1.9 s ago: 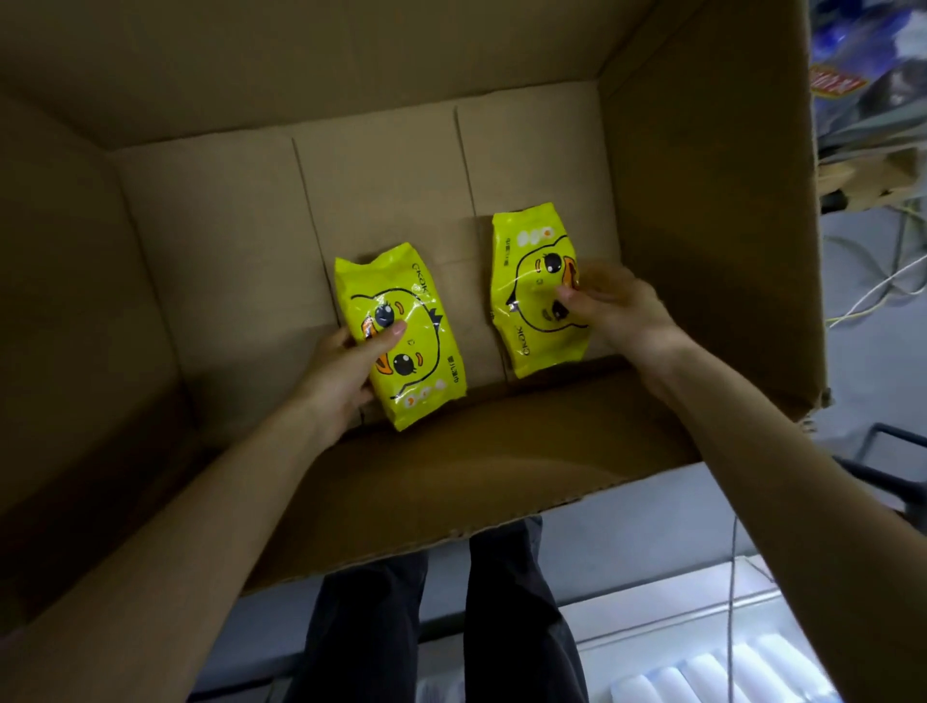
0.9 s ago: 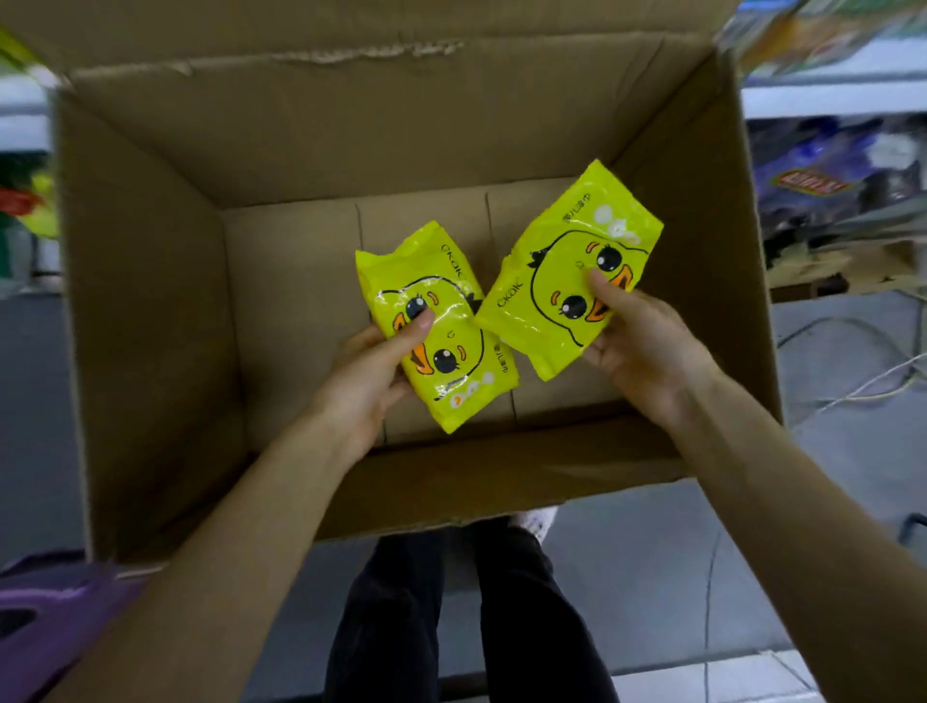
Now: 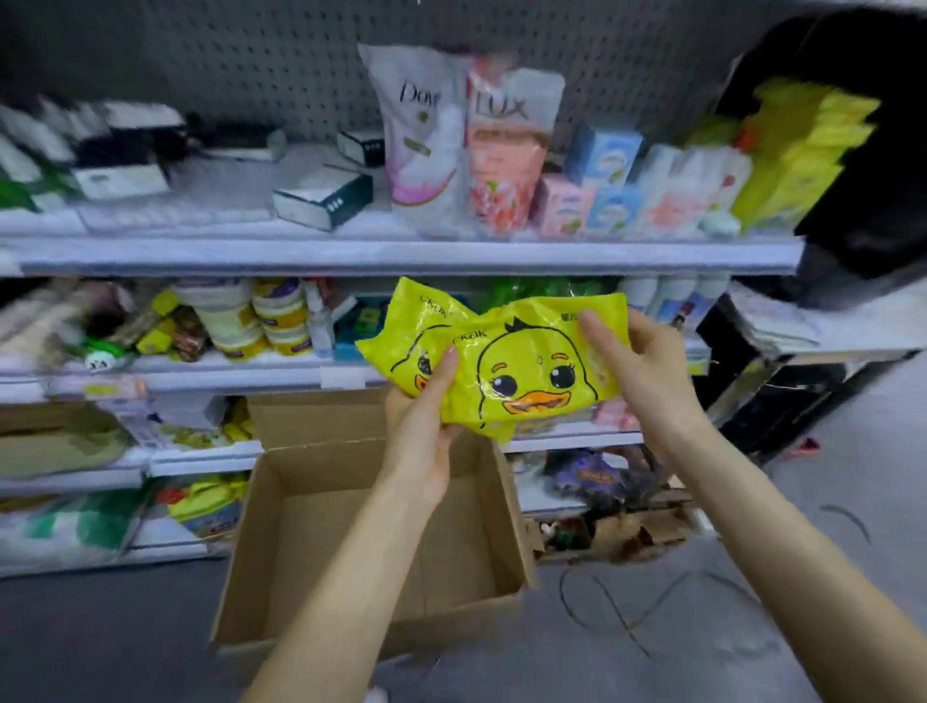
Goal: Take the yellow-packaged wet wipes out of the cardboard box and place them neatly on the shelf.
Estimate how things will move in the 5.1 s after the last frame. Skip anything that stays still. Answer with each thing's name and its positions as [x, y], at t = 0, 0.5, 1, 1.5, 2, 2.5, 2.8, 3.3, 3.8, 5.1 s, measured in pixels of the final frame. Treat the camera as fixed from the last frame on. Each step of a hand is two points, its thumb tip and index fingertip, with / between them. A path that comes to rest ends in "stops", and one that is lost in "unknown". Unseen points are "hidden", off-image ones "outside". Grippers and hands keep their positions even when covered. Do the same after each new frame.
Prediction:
yellow duck wet wipes pack: [413, 341] [441, 43] outside outside outside outside outside outside outside outside
yellow duck wet wipes pack: [536, 359] hidden hidden hidden outside outside outside outside outside hidden
left hand: [459, 356]/[450, 344] [490, 14]/[485, 97] outside outside outside outside outside outside outside outside
right hand: [569, 312]/[572, 327] outside/[695, 145] outside outside outside outside outside outside outside outside

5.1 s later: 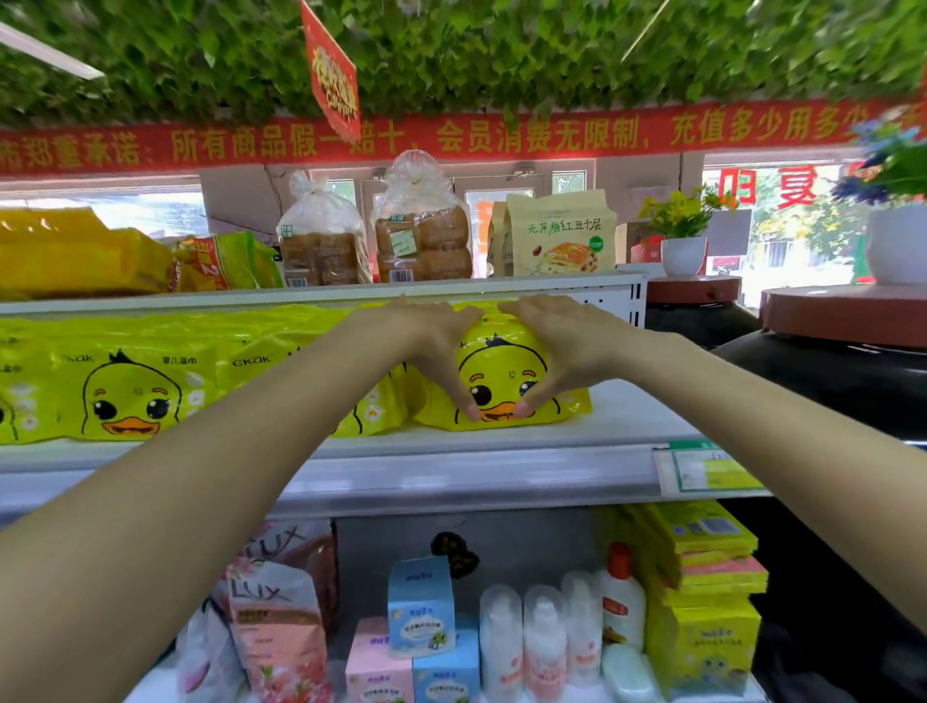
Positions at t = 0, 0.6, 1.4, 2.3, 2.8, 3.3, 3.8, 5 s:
yellow duck wet wipes pack: [350, 388] [350, 388] [350, 388] [341, 387] [359, 377] [342, 369] stops
yellow duck wet wipes pack: [133, 387] [133, 387] [133, 387] [133, 387] [133, 387] [133, 387] [133, 387] [208, 378]
left hand: [478, 417]/[480, 307] [469, 390]/[465, 307] [410, 278]/[388, 224] [292, 424]/[337, 313] [321, 408]/[356, 314] [307, 361]/[324, 263] [106, 379]/[122, 292] [178, 412]/[211, 333]
right hand: [512, 414]/[498, 299] [501, 394]/[500, 302] [447, 346]/[473, 267] [335, 421]/[341, 310] [361, 403]/[363, 311] [326, 397]/[346, 288] [134, 414]/[196, 313] [190, 414]/[235, 321]

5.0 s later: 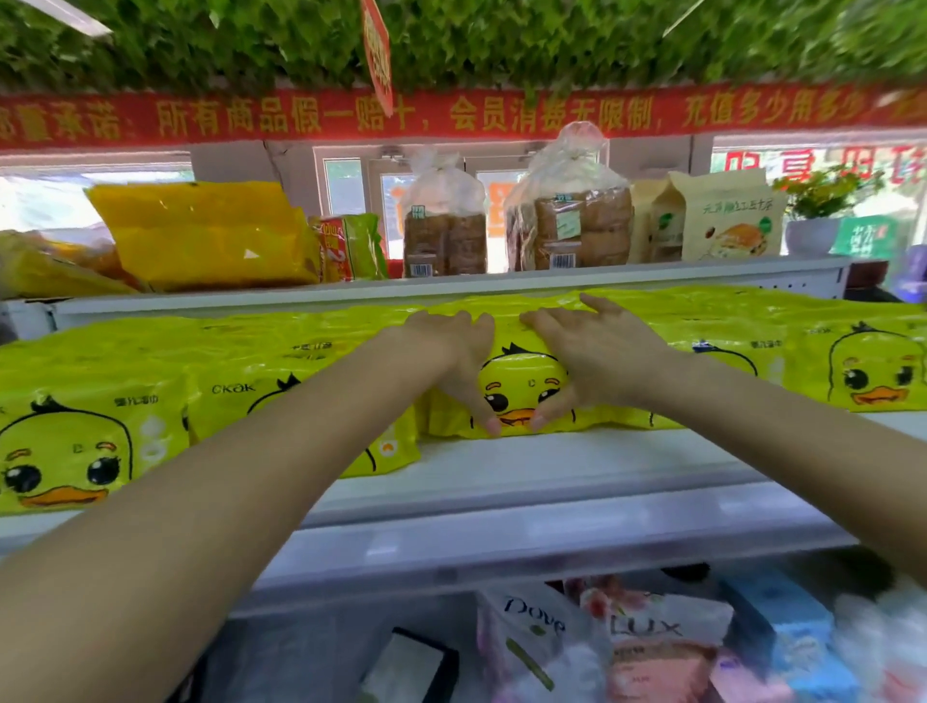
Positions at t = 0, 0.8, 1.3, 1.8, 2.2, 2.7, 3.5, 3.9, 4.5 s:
yellow duck wet wipes pack: [297, 410] [297, 410] [313, 417] [350, 402] [350, 390] [346, 404] stops
yellow duck wet wipes pack: [80, 442] [80, 442] [80, 442] [80, 442] [80, 442] [80, 442] [125, 430] [157, 420] [83, 424]
left hand: [501, 425]/[483, 330] [388, 408]/[354, 276] [297, 467]/[311, 318] [334, 442]/[344, 323] [338, 434]/[337, 319] [51, 399]/[70, 258] [111, 478]/[167, 333] [152, 456]/[182, 338] [17, 378]/[48, 247]
right hand: [527, 428]/[524, 317] [492, 393]/[514, 276] [321, 463]/[350, 321] [365, 429]/[385, 319] [362, 428]/[393, 328] [281, 436]/[313, 305] [122, 464]/[156, 330] [160, 450]/[198, 336] [79, 443]/[148, 303]

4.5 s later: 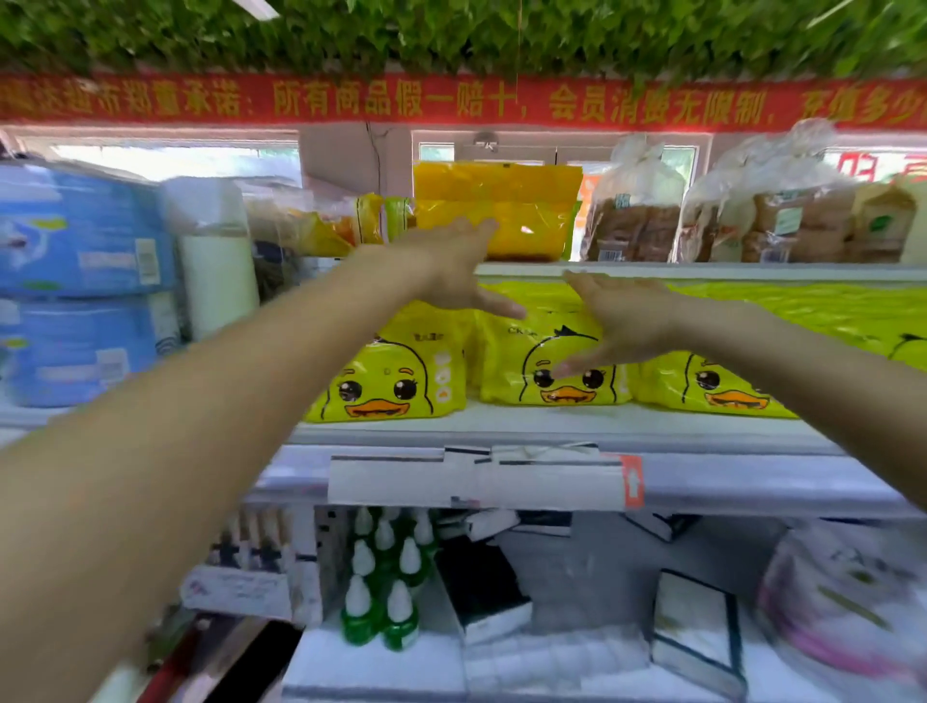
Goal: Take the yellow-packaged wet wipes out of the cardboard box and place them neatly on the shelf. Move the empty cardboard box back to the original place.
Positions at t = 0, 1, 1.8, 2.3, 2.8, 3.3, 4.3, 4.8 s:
yellow duck wet wipes pack: [384, 374] [392, 360] [384, 359] [355, 347] hidden hidden hidden hidden
left hand: [525, 316]/[500, 214] [377, 396]/[399, 286] [370, 393]/[381, 274] [546, 414]/[501, 291] outside outside outside outside
right hand: [550, 372]/[560, 266] [392, 382]/[421, 287] [390, 384]/[424, 276] [564, 450]/[601, 305] outside outside outside outside

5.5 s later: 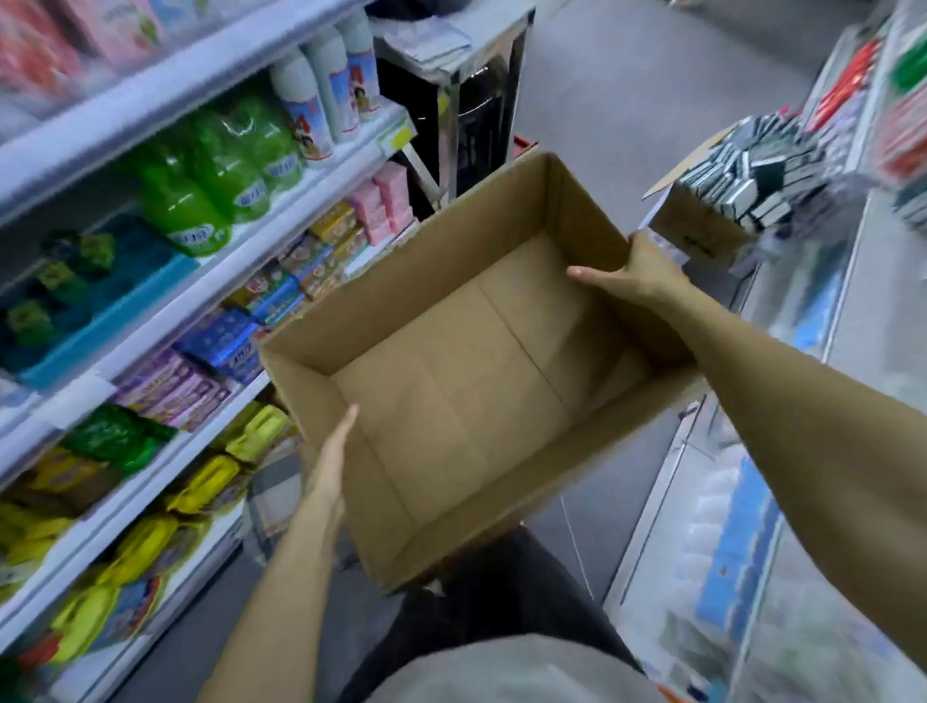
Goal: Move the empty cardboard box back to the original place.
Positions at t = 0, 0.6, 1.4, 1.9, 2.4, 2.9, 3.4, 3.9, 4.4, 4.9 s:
open brown cardboard box: [478, 370] [719, 130] outside outside outside outside outside outside outside outside
left hand: [358, 392]/[353, 404] [597, 65]/[496, 86] outside outside outside outside outside outside outside outside
right hand: [570, 266]/[619, 244] [921, 66]/outside outside outside outside outside outside outside outside outside

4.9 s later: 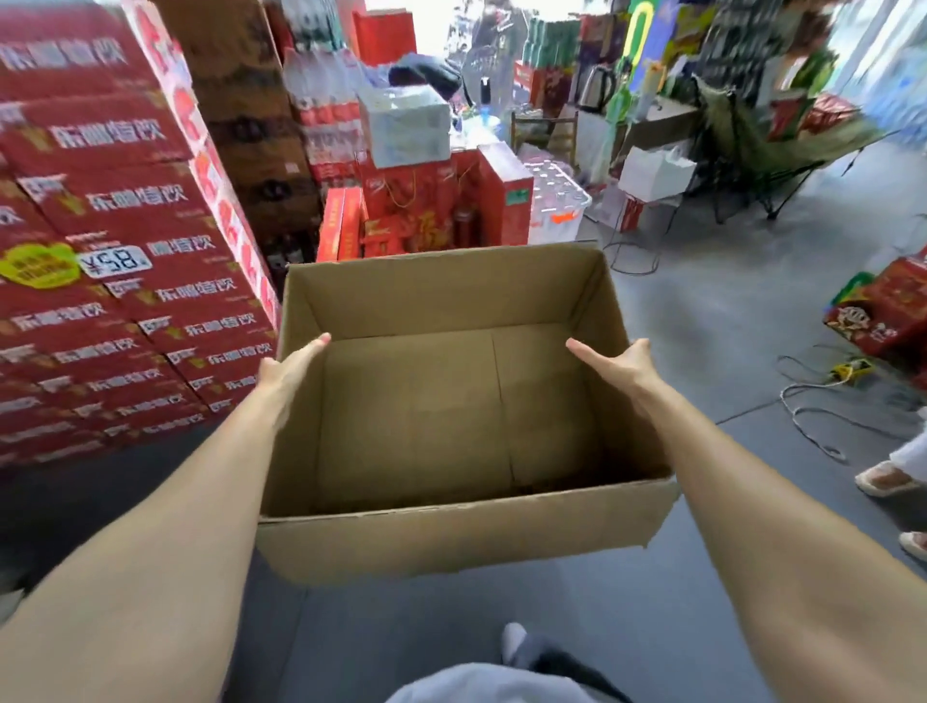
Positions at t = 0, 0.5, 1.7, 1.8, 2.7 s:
open brown cardboard box: [456, 409] [399, 315] [377, 207] [380, 207] [373, 198]
left hand: [324, 332]/[294, 354] [274, 274]/[231, 310] [290, 187]/[275, 220] [287, 189]/[282, 218] [301, 180]/[288, 200]
right hand: [566, 337]/[633, 338] [463, 237]/[514, 246] [418, 166]/[449, 177] [421, 168]/[452, 181] [420, 175]/[448, 191]

